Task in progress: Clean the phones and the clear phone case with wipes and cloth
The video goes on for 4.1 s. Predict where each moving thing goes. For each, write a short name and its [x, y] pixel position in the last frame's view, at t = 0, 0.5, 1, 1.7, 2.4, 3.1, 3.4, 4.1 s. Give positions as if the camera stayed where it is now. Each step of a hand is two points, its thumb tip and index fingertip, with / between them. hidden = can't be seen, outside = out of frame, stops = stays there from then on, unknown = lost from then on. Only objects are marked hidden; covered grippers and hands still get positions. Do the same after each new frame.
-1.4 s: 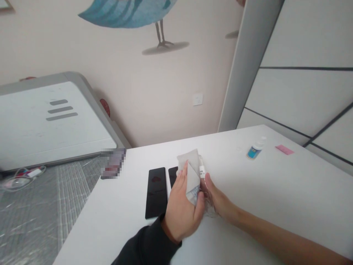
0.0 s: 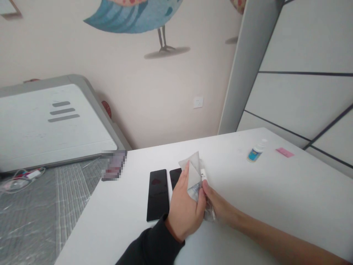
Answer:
grey cleaning cloth: [193, 175] [206, 180] [181, 170] [179, 174] [177, 178] [184, 176] [189, 178] [184, 186]
clear phone case: [206, 190] [212, 166] [201, 182] [201, 195] [198, 183] [201, 187] [208, 176] [200, 179]
left hand: [201, 188]/[196, 163] [214, 203]/[209, 171] [187, 174]/[197, 177] unknown
right hand: [202, 177]/[184, 178] [214, 154]/[199, 159] [195, 175]/[190, 179] [192, 184]/[192, 188] [202, 171]/[197, 171] [194, 182]/[198, 180] [200, 171]/[205, 170] [195, 178]/[201, 173]

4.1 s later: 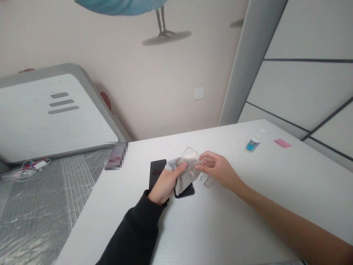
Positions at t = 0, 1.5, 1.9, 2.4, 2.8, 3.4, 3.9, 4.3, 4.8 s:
grey cleaning cloth: [182, 174] [183, 163] [205, 180] [203, 179] [248, 229] [238, 226] stops
clear phone case: [197, 167] [198, 181] [208, 156] [206, 156] [217, 151] [215, 153] [210, 156] [214, 155] [204, 169]
black-screen phone with pinkish edge: [184, 187] [184, 187] [184, 187] [184, 187] [184, 187] [184, 187] [189, 171] [188, 168] [200, 170]
left hand: [189, 161]/[192, 159] [196, 174]/[191, 148] [218, 202]/[222, 170] [212, 199]/[216, 165] [247, 257]/[257, 232] [187, 173]/[176, 162] [194, 179]/[181, 159] [187, 177]/[177, 157] [204, 178]/[197, 161]
right hand: [193, 166]/[199, 162] [200, 162]/[180, 164] [218, 145]/[198, 143] [214, 148]/[196, 145] [223, 137]/[208, 135] [221, 140]/[209, 137] [214, 143]/[206, 142] [218, 143]/[210, 141] [202, 155]/[189, 158]

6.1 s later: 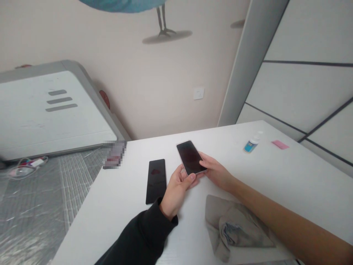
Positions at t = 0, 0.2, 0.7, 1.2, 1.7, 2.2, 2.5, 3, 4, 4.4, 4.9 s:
clear phone case: [192, 158] [189, 157] [188, 157] [186, 154] [185, 157] [186, 157] [187, 158] [189, 158] [205, 164] [203, 165] [196, 167]
black-screen phone with pinkish edge: [192, 158] [189, 156] [188, 157] [186, 153] [184, 156] [186, 157] [187, 157] [189, 158] [205, 164] [203, 165] [196, 166]
left hand: [199, 174]/[194, 162] [197, 171]/[193, 161] [195, 170]/[191, 162] [195, 170]/[188, 158] [195, 170]/[191, 160] [189, 165]/[190, 163] [190, 166]/[191, 162] [196, 170]/[195, 162] [210, 184]/[207, 169] [211, 186]/[205, 171] [202, 183]/[191, 162]
right hand: [197, 161]/[187, 152] [197, 168]/[185, 151] [194, 169]/[184, 152] [198, 166]/[187, 154] [197, 167]/[187, 154] [196, 160]/[189, 154] [197, 156]/[191, 155] [197, 159]/[193, 158] [211, 143]/[207, 143] [205, 147]/[201, 145] [199, 165]/[195, 148]

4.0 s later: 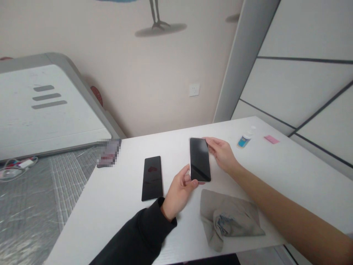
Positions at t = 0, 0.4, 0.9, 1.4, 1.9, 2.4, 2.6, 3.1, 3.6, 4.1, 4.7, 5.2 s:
grey cleaning cloth: [228, 217] [228, 217] [228, 217] [228, 217] [228, 217] [228, 217] [228, 217] [228, 217] [228, 217] [232, 196] [225, 178] [175, 157]
clear phone case: [200, 160] [198, 161] [191, 163] [185, 170] [180, 178] [179, 179] [178, 179] [177, 184] stops
black-screen phone with pinkish edge: [200, 160] [198, 161] [191, 163] [185, 170] [179, 178] [179, 179] [178, 179] [177, 183] stops
black-screen phone with white back: [152, 177] [152, 177] [152, 177] [152, 177] [159, 181] [160, 181] [160, 182] [158, 182] [158, 182] [153, 176] [142, 168] [153, 171]
left hand: [204, 179]/[202, 164] [206, 181]/[200, 167] [197, 179]/[187, 159] [159, 165]/[159, 150] [163, 173]/[163, 158] [163, 174]/[163, 158] [163, 175]/[163, 159] [165, 184]/[161, 158] [161, 178]/[153, 154] [157, 174]/[144, 155] [147, 167]/[145, 156] [153, 162]/[168, 162]
right hand: [206, 139]/[202, 139] [201, 143]/[197, 141] [195, 161]/[191, 144] [191, 170]/[185, 150] [186, 177]/[183, 158] [189, 178]/[182, 159] [188, 178]/[181, 160] [187, 175]/[181, 164] [193, 165]/[194, 164] [233, 190]/[229, 196] [232, 168]/[226, 168] [169, 165]/[171, 161]

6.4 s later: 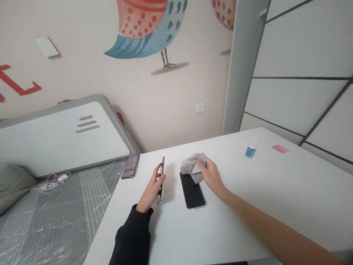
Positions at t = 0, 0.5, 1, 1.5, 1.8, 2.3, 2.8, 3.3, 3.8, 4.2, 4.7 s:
grey cleaning cloth: [193, 166] [199, 167] [195, 173] [195, 174] [195, 173] [194, 173] [191, 176] [191, 175] [228, 245] [229, 183] [220, 197]
black-screen phone with white back: [162, 180] [171, 186] [172, 189] [164, 191] [161, 195] [166, 196] [171, 192] [166, 195] stops
left hand: [165, 174]/[162, 165] [177, 183]/[163, 171] [175, 183]/[163, 175] [170, 189]/[157, 178] [154, 205]/[162, 185] [165, 202]/[166, 186] [173, 200]/[175, 183] [179, 219]/[181, 193] [239, 238]/[222, 232] [205, 173]/[205, 176] [229, 233]/[219, 222]
right hand: [196, 160]/[195, 163] [198, 163]/[199, 163] [190, 173]/[193, 167] [191, 172]/[192, 168] [191, 171]/[192, 168] [190, 174]/[191, 168] [188, 174]/[186, 170] [193, 172]/[190, 176] [242, 263]/[241, 247] [229, 168]/[230, 172] [248, 228]/[243, 220]

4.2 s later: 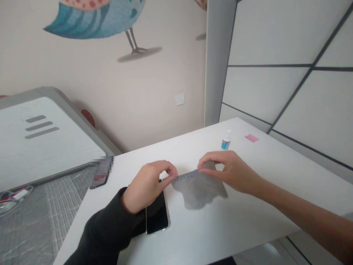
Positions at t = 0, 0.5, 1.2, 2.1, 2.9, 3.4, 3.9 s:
grey cleaning cloth: [199, 187] [195, 198] [199, 197] stops
small spray bottle with blue label: [226, 141] [226, 141] [226, 141] [209, 168] [207, 174] [208, 175] [226, 138]
left hand: [176, 178]/[176, 180] [202, 236]/[194, 225] [190, 214]/[184, 181] [175, 192]/[179, 179] [173, 190]/[177, 179] stops
right hand: [199, 170]/[201, 174] [220, 229]/[216, 219] [218, 160]/[218, 155] [201, 160]/[198, 161] [205, 178]/[191, 179] [206, 178]/[193, 180] [218, 144]/[222, 124]

